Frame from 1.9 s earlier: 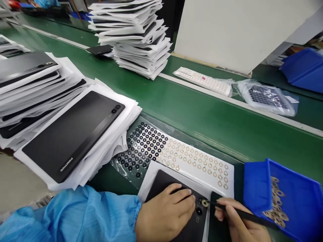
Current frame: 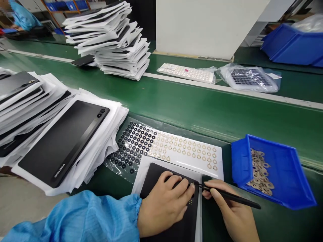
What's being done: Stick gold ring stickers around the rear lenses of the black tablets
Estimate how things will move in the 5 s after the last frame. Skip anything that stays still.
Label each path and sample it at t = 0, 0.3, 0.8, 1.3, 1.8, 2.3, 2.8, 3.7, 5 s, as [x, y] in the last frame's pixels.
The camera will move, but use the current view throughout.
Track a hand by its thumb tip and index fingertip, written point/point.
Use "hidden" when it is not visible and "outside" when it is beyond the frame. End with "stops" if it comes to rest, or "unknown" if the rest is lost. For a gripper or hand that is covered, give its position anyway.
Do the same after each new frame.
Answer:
black tweezers: [230, 196] [229, 198] [202, 186] [178, 176] [134, 169] [189, 174] [205, 183] [203, 184] [198, 208]
black tablet on white sleeve: [169, 205] [168, 206] [171, 200] [165, 194] [165, 194] [162, 202] [178, 209] [169, 216] [174, 211]
black ring sticker: hidden hidden hidden hidden hidden [174, 177] [189, 185] [189, 189] [187, 185]
left hand: [189, 204]/[196, 187] [184, 200]/[194, 190] [183, 204]/[190, 194] [126, 155]/[133, 155] [127, 159]/[132, 157] [122, 175]/[131, 169] [141, 204]/[153, 200] [143, 211]/[155, 205] [145, 209]/[158, 201]

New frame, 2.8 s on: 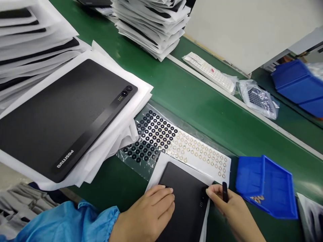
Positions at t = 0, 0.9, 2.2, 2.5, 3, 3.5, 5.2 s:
black tweezers: [225, 192] [223, 193] [222, 217] [221, 220] [222, 220] [224, 220] hidden
black tablet on white sleeve: [181, 205] [171, 211] [175, 206] [176, 206] [176, 205] [171, 204] hidden
left hand: [167, 210]/[177, 204] [167, 216]/[177, 209] [170, 214]/[179, 205] [170, 213]/[180, 205] [171, 214]/[180, 205] [169, 216]/[181, 209] unknown
right hand: [208, 187]/[208, 194] [208, 194]/[213, 198] [221, 199]/[213, 192] [220, 202]/[213, 195] [220, 202]/[213, 192] [231, 207]/[210, 193] [152, 164]/[147, 170]

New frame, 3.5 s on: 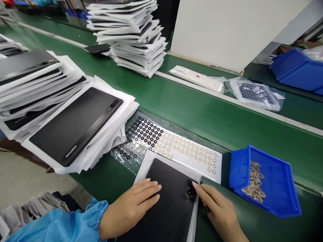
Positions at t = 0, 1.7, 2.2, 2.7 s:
black tweezers: [205, 210] hidden hidden [200, 226]
black tablet on white sleeve: [164, 203] hidden hidden [161, 210]
right hand: [215, 198]/[191, 184] [139, 159]/[135, 165] [163, 182]/[142, 167] [192, 219]/[193, 221]

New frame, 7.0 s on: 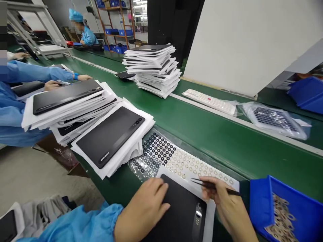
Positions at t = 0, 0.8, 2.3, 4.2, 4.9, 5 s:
black tweezers: [216, 187] [232, 205] [228, 207] [197, 198] [157, 168] [157, 168]
left hand: [167, 201]/[169, 187] [184, 199]/[189, 190] [193, 219]/[200, 205] [148, 171]/[153, 164] stops
right hand: [216, 180]/[201, 180] [214, 195]/[212, 200] [211, 197]/[209, 207] [191, 187]/[180, 180] [156, 168]/[153, 171] [156, 168]/[152, 170]

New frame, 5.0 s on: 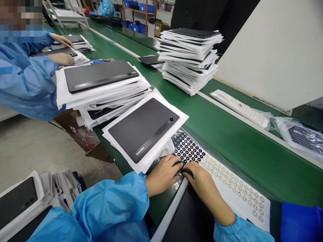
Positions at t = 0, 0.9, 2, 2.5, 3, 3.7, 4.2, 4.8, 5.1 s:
black tweezers: [187, 171] [210, 182] [248, 211] [253, 240] outside outside outside stops
black tablet on white sleeve: [192, 218] [192, 218] [197, 235] [196, 229] [189, 221] [190, 226] stops
black ring sticker: hidden [198, 180] [231, 216] [231, 220] [232, 217] [234, 219] stops
left hand: [178, 175]/[184, 166] [179, 173]/[187, 166] [194, 222]/[202, 217] [201, 221]/[205, 222] [235, 217]/[234, 220] [239, 223]/[239, 223] [240, 225]/[246, 225] [236, 219]/[244, 223] [236, 217]/[241, 222]
right hand: [186, 171]/[182, 172] [202, 181]/[202, 186] [230, 215]/[239, 223] [243, 231]/[234, 219] outside/[231, 218] outside/[229, 219] outside/[231, 218] stops

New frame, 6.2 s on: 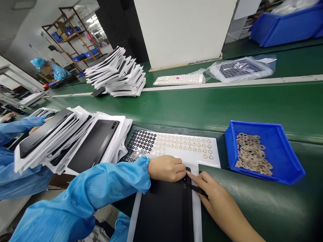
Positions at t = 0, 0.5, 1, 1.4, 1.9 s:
left hand: [184, 173]/[180, 172] [186, 175]/[179, 174] [186, 173]/[179, 174] [177, 178]/[181, 176] [175, 177]/[178, 175]
right hand: [201, 189]/[185, 173] [201, 189]/[185, 174] [198, 186]/[199, 187] [201, 181]/[182, 171] [198, 180]/[182, 177]

